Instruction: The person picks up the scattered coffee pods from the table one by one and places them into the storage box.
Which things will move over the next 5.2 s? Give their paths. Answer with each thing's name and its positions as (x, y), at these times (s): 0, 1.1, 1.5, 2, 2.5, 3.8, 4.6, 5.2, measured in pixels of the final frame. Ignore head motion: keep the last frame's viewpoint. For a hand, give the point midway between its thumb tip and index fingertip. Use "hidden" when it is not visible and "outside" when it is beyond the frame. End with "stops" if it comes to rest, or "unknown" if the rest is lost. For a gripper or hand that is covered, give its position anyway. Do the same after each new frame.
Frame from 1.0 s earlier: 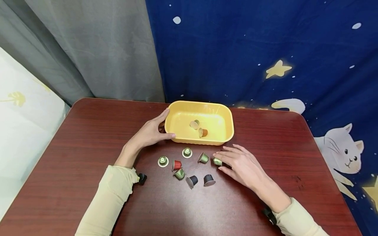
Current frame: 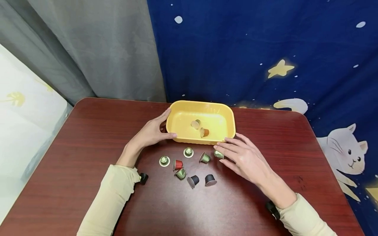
green coffee pod: (219, 155) (217, 137) (214, 132) (211, 124) (207, 120) (206, 122) (207, 124) hidden
right hand: (214, 155) (213, 139) (210, 134) (208, 125) (204, 121) (202, 122) stops

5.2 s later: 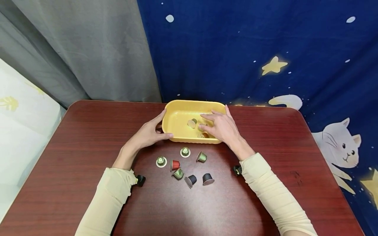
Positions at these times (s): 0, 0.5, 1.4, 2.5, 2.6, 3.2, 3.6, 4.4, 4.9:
right hand: (197, 121) (197, 119) (198, 121) (198, 133) (198, 133) (200, 140) (202, 144) (204, 155) (203, 162)

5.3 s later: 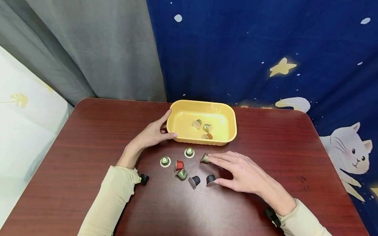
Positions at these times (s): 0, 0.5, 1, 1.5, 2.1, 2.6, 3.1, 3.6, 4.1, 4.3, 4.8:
black coffee pod: (211, 180) (211, 180) (211, 180) (211, 180) (212, 183) (212, 181) (213, 177) (213, 170) (214, 160) (214, 155) (216, 145)
right hand: (208, 171) (205, 176) (205, 182) (205, 185) (205, 184) (206, 181) (207, 178) (208, 173) (210, 164) (209, 159) (211, 150)

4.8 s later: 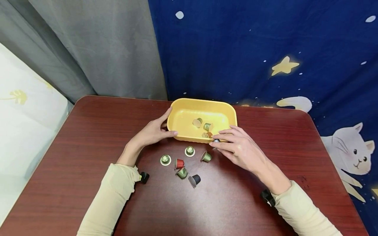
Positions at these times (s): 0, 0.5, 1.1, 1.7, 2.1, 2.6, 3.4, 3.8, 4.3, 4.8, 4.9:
black coffee pod: (216, 144) (216, 134) (213, 127) (211, 122) (208, 120) (206, 117) (205, 118) (205, 120) stops
right hand: (211, 149) (211, 139) (210, 129) (206, 122) (202, 121) (200, 117) (199, 117) (199, 119) (199, 120) (199, 116) (199, 115)

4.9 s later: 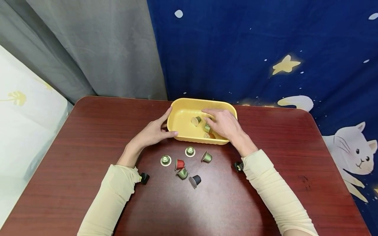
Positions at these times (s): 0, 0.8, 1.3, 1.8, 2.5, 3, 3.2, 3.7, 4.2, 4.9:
right hand: (200, 115) (199, 119) (202, 129) (204, 139) (206, 148) (207, 155) (206, 157) (206, 160) (203, 161) (201, 162)

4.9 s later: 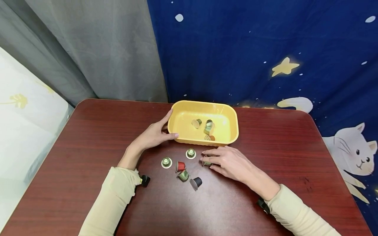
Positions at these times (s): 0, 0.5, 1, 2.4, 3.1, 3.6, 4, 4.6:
green coffee pod: (207, 162) (208, 163) (207, 163) (210, 153) (213, 142) (212, 136) (210, 133) (206, 129)
right hand: (202, 164) (203, 164) (200, 164) (204, 154) (207, 144) (206, 138) (205, 134) (200, 130)

